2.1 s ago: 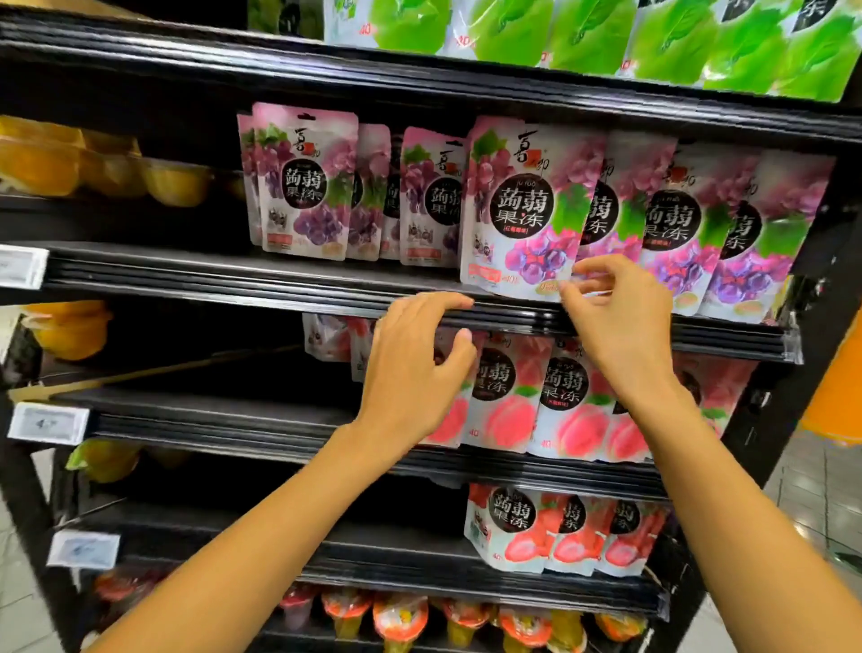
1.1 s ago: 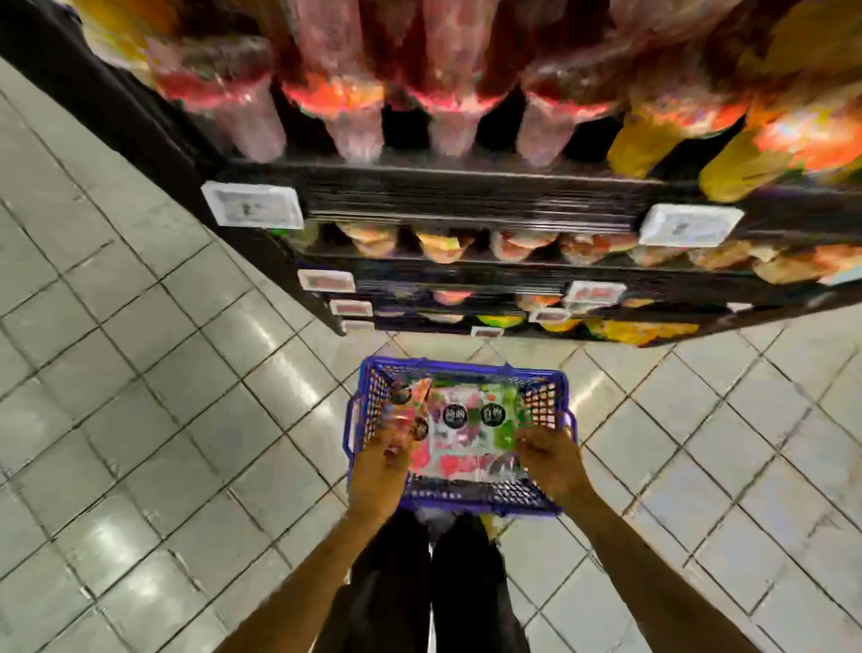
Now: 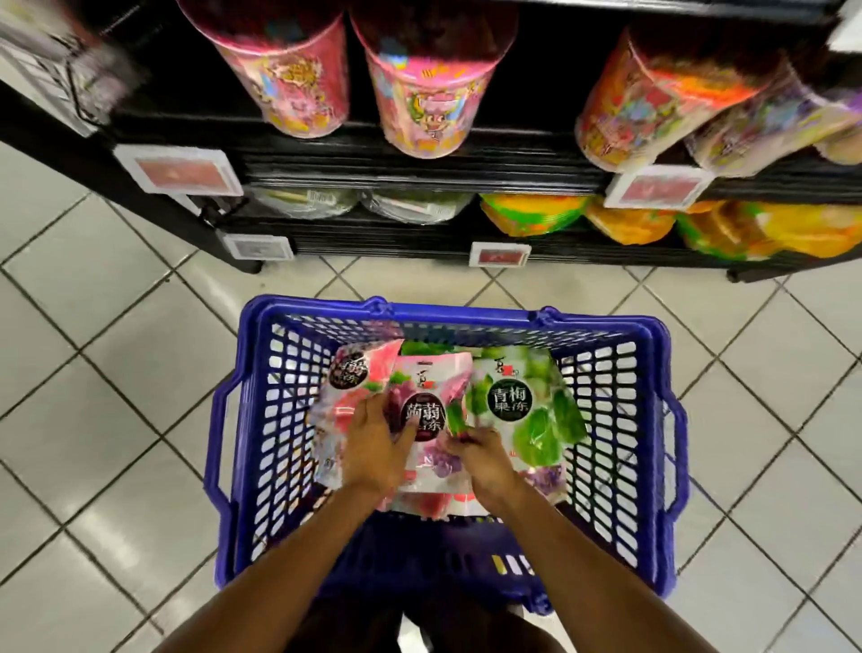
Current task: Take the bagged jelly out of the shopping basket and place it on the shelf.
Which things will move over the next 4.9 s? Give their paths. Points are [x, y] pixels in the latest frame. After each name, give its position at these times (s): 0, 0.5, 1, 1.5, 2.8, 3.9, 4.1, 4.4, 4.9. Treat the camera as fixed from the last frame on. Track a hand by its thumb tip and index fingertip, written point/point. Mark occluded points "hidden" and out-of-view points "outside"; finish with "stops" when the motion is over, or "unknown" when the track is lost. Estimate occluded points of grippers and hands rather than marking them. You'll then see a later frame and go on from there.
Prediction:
green plum jelly pouch: [515, 407] [508, 409] [470, 418] [429, 432] hidden hidden hidden hidden hidden
purple grape jelly pouch: [428, 420] [374, 446] [361, 430] [365, 427] [365, 427] hidden hidden hidden hidden
left hand: [414, 417]/[390, 397] [369, 446]/[352, 439] [414, 427]/[376, 391] [423, 435]/[415, 439] unknown
right hand: [437, 444]/[436, 443] [518, 433]/[560, 417] [488, 437]/[488, 432] [520, 416]/[540, 401] unknown

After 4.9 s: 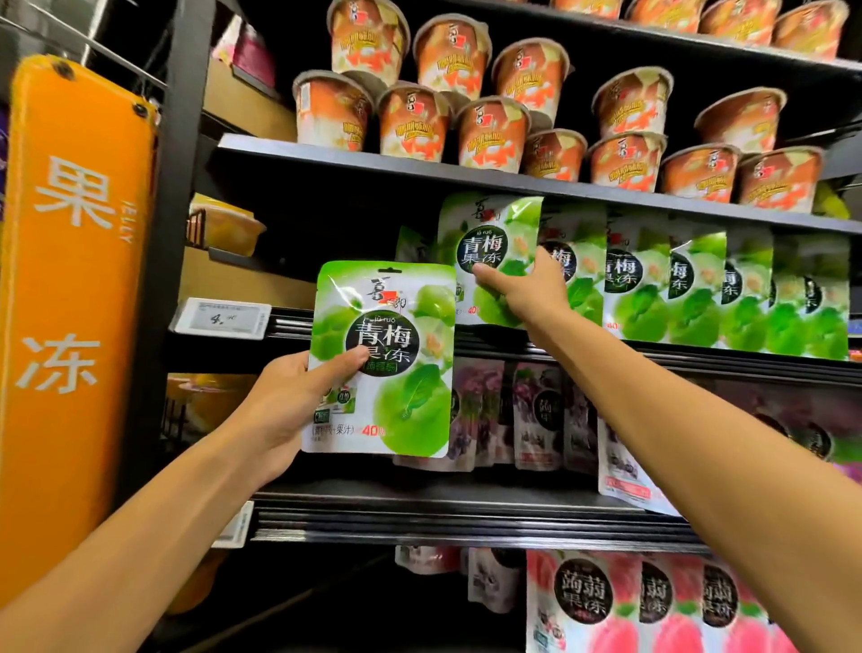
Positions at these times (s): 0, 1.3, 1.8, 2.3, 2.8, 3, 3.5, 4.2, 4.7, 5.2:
green plum jelly pouch: [382, 358] [408, 332] [431, 275] [426, 258] [432, 256] [433, 256] [433, 256] hidden hidden hidden
green plum jelly pouch: [488, 259] [490, 241] [490, 241] [490, 241] [490, 241] [490, 241] [490, 241] hidden hidden hidden
left hand: [366, 353]/[373, 362] [394, 327]/[396, 336] [379, 257]/[387, 275] [420, 320]/[421, 293] [427, 330]/[429, 298] [427, 328]/[430, 299] [404, 354]/[413, 335] outside outside unknown
right hand: [471, 265]/[504, 254] [503, 258]/[519, 261] [459, 277]/[469, 264] [451, 262]/[457, 241] [468, 294]/[476, 276] [474, 288]/[485, 272] [482, 290]/[487, 293] outside outside unknown

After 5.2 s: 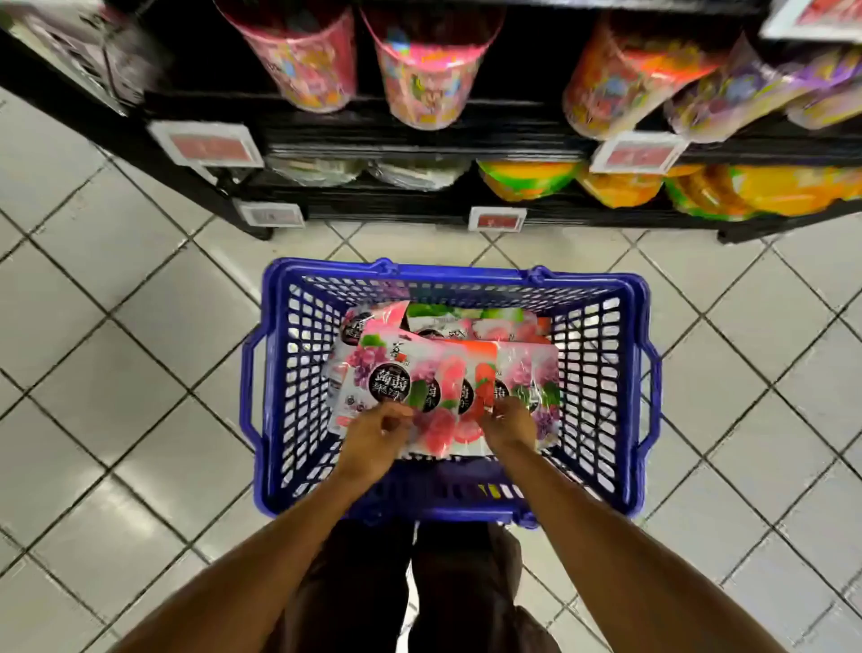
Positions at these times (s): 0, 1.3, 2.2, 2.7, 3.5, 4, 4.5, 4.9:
purple grape jelly pouch: [543, 393] [548, 373] [486, 386] [452, 392] [554, 371] [522, 369] [761, 333] hidden
purple grape jelly pouch: [515, 384] [515, 384] [464, 394] [418, 360] [424, 354] [437, 372] [415, 276] hidden
red strawberry jelly pouch: [475, 393] [399, 385] [371, 375] [355, 394] [485, 386] stops
left hand: [401, 426]/[415, 423] [412, 396]/[394, 388] [376, 394]/[376, 381] [367, 403]/[355, 403] [398, 402]/[424, 382] [428, 402]/[425, 397] [369, 335]/[406, 351] unknown
right hand: [483, 392]/[487, 407] [517, 395]/[548, 386] [482, 393]/[502, 364] [458, 429]/[462, 391] [586, 398]/[570, 395] [535, 373]/[526, 392] [736, 390]/[674, 347] unknown

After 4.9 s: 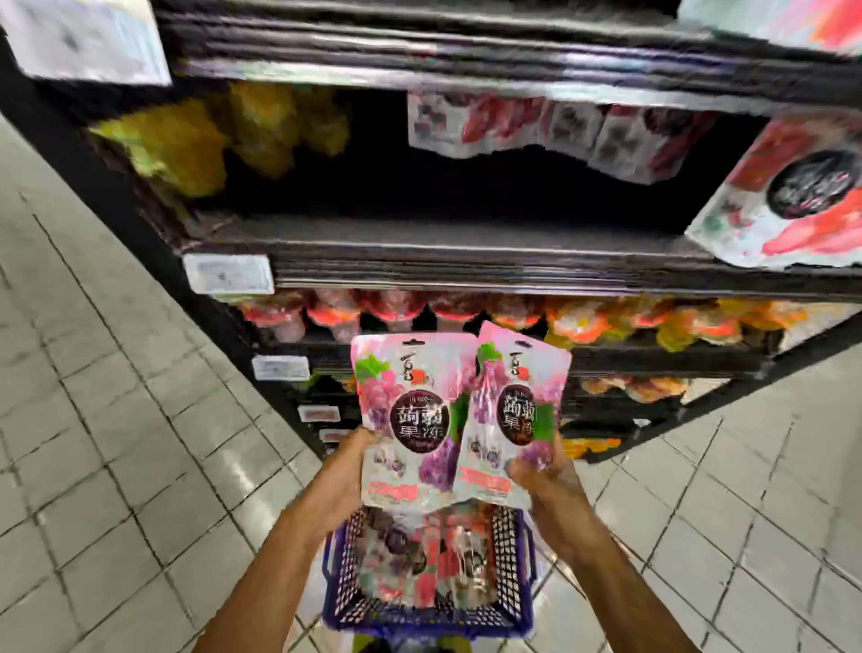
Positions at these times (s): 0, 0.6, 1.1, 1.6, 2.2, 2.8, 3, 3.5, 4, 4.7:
purple grape jelly pouch: [414, 421] [346, 165] outside hidden hidden hidden hidden hidden hidden hidden
left hand: [384, 434]/[406, 445] [354, 228]/[344, 181] outside unknown
right hand: [503, 479]/[520, 447] [570, 299]/[651, 190] unknown

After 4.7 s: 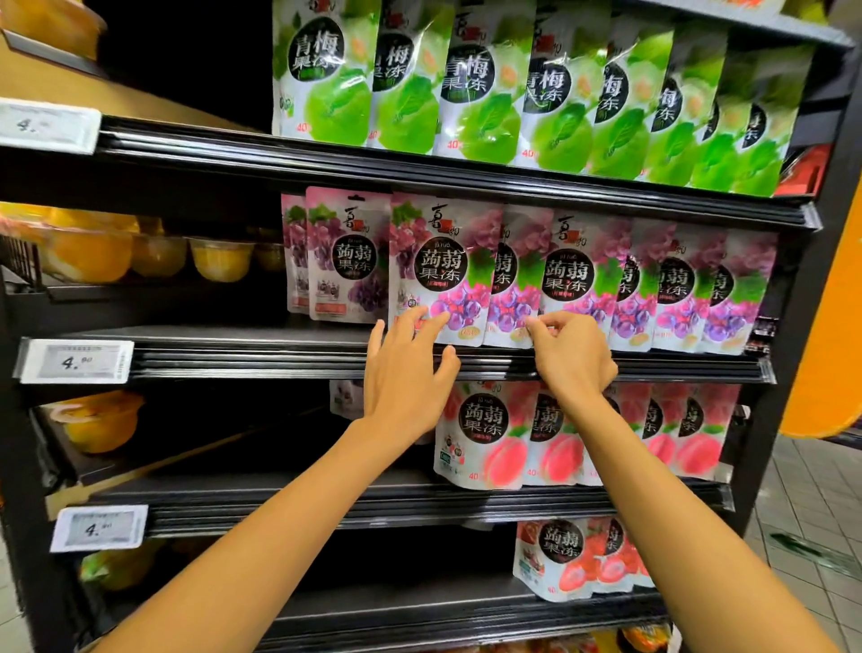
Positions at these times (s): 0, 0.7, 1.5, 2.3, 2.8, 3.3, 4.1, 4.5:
left hand: [449, 342]/[443, 307] [428, 385]/[440, 372] outside outside outside outside outside outside
right hand: [535, 312]/[531, 330] [529, 350]/[527, 362] outside outside outside outside outside outside

